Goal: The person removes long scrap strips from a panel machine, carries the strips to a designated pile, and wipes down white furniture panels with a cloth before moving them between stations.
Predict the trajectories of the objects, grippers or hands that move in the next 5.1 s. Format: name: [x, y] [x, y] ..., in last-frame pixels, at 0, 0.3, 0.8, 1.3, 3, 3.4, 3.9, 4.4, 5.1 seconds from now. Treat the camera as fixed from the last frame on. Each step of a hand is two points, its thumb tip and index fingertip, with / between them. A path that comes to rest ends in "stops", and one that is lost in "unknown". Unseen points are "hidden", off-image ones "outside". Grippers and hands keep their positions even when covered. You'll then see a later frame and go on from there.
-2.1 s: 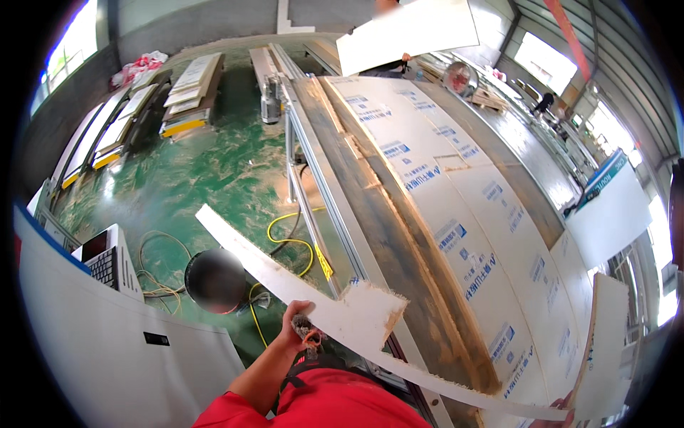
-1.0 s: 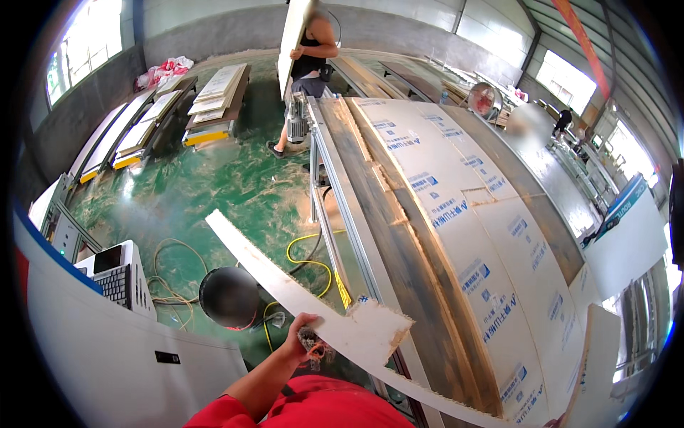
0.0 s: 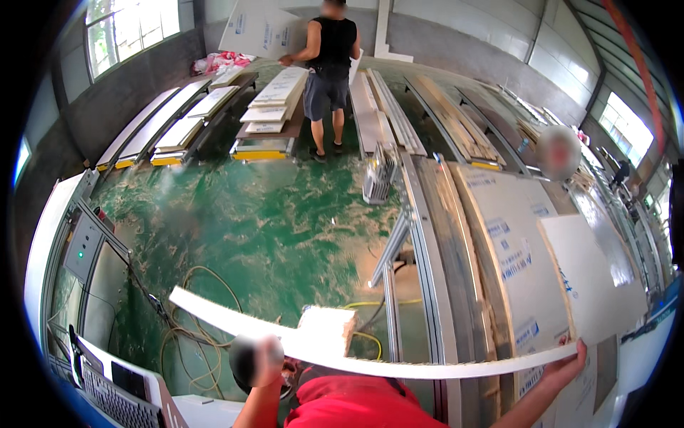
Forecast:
long white notched scrap strip: [342, 363] [320, 289] [290, 159] [317, 120] [496, 127] [535, 134] [557, 162] [583, 188] [601, 201]
dirty gray cloth: [286, 374] [269, 339] [247, 221] [272, 169] hidden [508, 132] [535, 150] [576, 175] [598, 186]
left hand: [263, 342]/[274, 339] [247, 313]/[262, 310] [238, 206]/[250, 210] [265, 158]/[270, 161] [456, 126]/[457, 130] [509, 128]/[509, 130] [535, 147]/[535, 150] [579, 174]/[579, 178] [599, 184]/[598, 188]
right hand: [582, 343]/[578, 334] [526, 235]/[528, 226] [429, 128]/[438, 125] [417, 106]/[424, 106] [547, 150]/[551, 153] [574, 173]/[576, 174] [586, 206]/[588, 209] [600, 241]/[599, 243] [611, 253]/[609, 252]

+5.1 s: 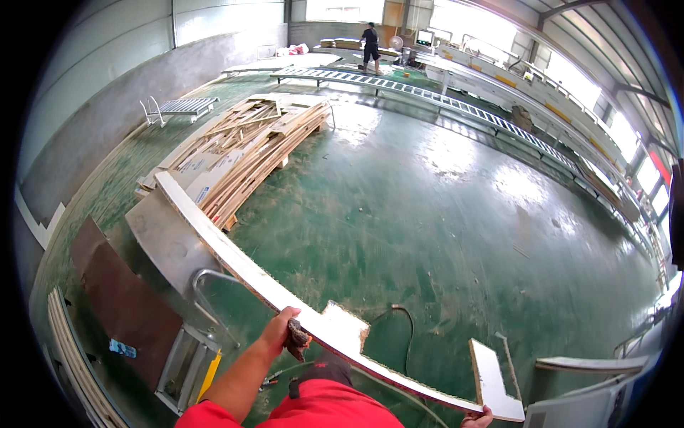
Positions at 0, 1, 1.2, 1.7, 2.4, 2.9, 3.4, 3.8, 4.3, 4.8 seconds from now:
long white notched scrap strip: [358, 358] [347, 161] [342, 142] [315, 117] [274, 91] [274, 91] hidden hidden hidden hidden
dirty gray cloth: [297, 338] [313, 160] [306, 154] [292, 137] [266, 117] [306, 166] [319, 166] [336, 185] [364, 189] [408, 282]
left hand: [295, 309]/[307, 326] [308, 147]/[315, 155] [297, 145]/[305, 150] [283, 133]/[290, 135] [254, 114]/[264, 116] [290, 165]/[297, 170] [306, 168]/[315, 175] [336, 189]/[337, 194] [372, 193]/[368, 192] [420, 292]/[414, 289]
right hand: [486, 407]/[482, 404] [449, 195]/[446, 195] [429, 155]/[428, 155] [390, 113]/[389, 113] [318, 87]/[317, 89] [334, 118]/[334, 121] [301, 138]/[302, 138] [273, 182]/[274, 181] [310, 249]/[312, 255] [284, 285]/[279, 279]

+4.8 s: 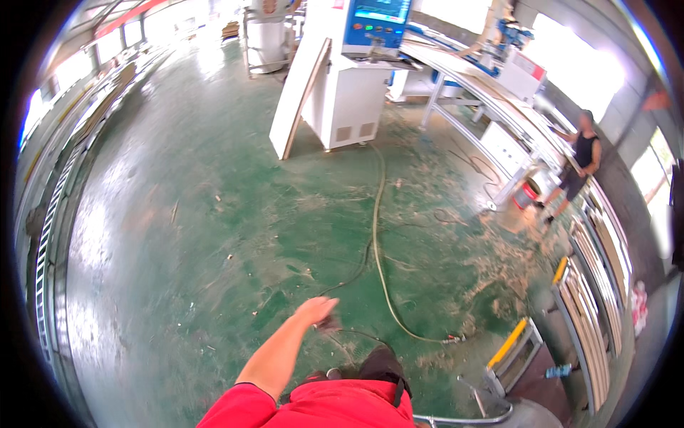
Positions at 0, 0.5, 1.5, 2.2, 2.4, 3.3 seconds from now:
dirty gray cloth: [327, 322] [254, 328] [187, 167] [166, 114] [168, 89] [172, 87]
left hand: [333, 303]/[325, 312] [251, 307]/[250, 321] [184, 163]/[184, 168] [166, 111]/[165, 114] [169, 86]/[168, 89] [172, 86]/[171, 88]
right hand: [411, 406]/[408, 414] [393, 264]/[395, 267] [285, 156]/[286, 159] [232, 112]/[235, 115] [225, 108]/[228, 111] [211, 81]/[212, 83]

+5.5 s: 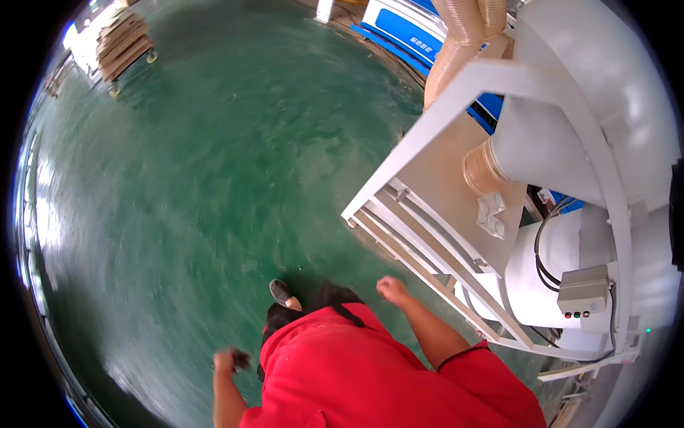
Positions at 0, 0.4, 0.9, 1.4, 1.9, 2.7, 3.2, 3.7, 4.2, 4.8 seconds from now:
dirty gray cloth: [239, 360] [190, 192] [183, 193] [228, 108] [212, 148] [215, 130] [283, 141] [347, 225] [423, 391] [460, 400]
left hand: [235, 354]/[243, 362] [185, 179]/[185, 185] [185, 184]/[185, 191] [230, 100]/[230, 105] [217, 143]/[214, 147] [224, 122]/[222, 125] [295, 137]/[291, 138] [347, 228]/[351, 218] [428, 396]/[430, 388] [460, 404]/[457, 400]
right hand: [377, 287]/[377, 287] [342, 275]/[341, 281] [322, 143]/[324, 148] [317, 154]/[321, 165] [320, 134]/[326, 146] [298, 165]/[300, 168] [240, 294]/[240, 293] [212, 337]/[212, 334] [304, 411]/[303, 405] outside

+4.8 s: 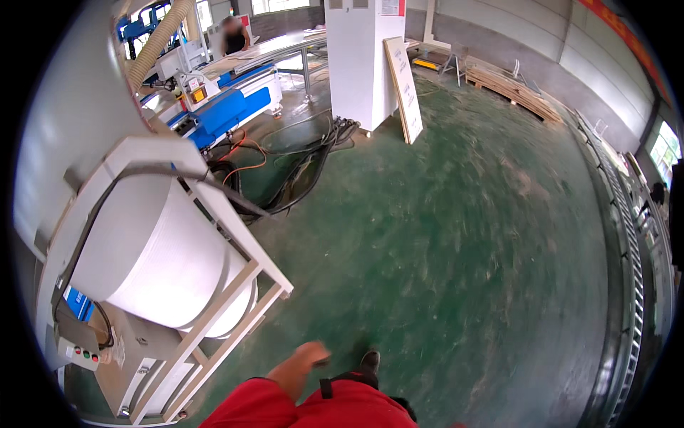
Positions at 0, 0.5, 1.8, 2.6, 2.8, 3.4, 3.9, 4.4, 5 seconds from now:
dirty gray cloth: [322, 361] [391, 230] [415, 145] [427, 71] [414, 91] [404, 63] [390, 67] [379, 60] [363, 36]
left hand: [328, 359]/[322, 362] [395, 218]/[391, 221] [416, 142]/[412, 145] [426, 68]/[423, 71] [412, 88]/[409, 91] [403, 61]/[402, 63] [390, 66]/[389, 68] [378, 58]/[377, 61] [360, 35]/[363, 36]
right hand: [459, 426]/[452, 423] [486, 292]/[482, 296] [483, 131]/[484, 134] [470, 112]/[469, 113] [455, 90]/[455, 91] [439, 77]/[439, 78] [416, 62]/[416, 62] [402, 56]/[402, 56] [369, 41]/[368, 42]

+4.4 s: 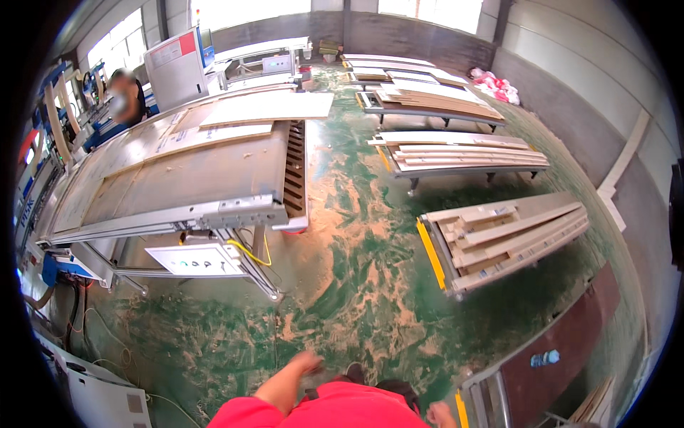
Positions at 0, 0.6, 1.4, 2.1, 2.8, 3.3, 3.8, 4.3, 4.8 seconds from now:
dirty gray cloth: [315, 370] [388, 208] [358, 97] [321, 81] [308, 95] [273, 92] [258, 103] [302, 100] [299, 95]
white panel with blue print: [267, 108] [267, 108] [267, 108] [267, 108] [267, 108] [267, 108] [277, 112] stops
left hand: [322, 361]/[314, 363] [384, 196]/[394, 202] [357, 97]/[356, 97] [321, 82]/[320, 85] [325, 93]/[320, 94] [338, 114]/[336, 119] [331, 112]/[328, 115] stops
right hand: [430, 404]/[430, 405] [433, 221]/[431, 222] [363, 99]/[361, 96] [324, 82]/[320, 77] [309, 92]/[304, 92] [274, 92]/[270, 91] [259, 101]/[255, 104] [305, 99]/[301, 101] [302, 94]/[298, 94]

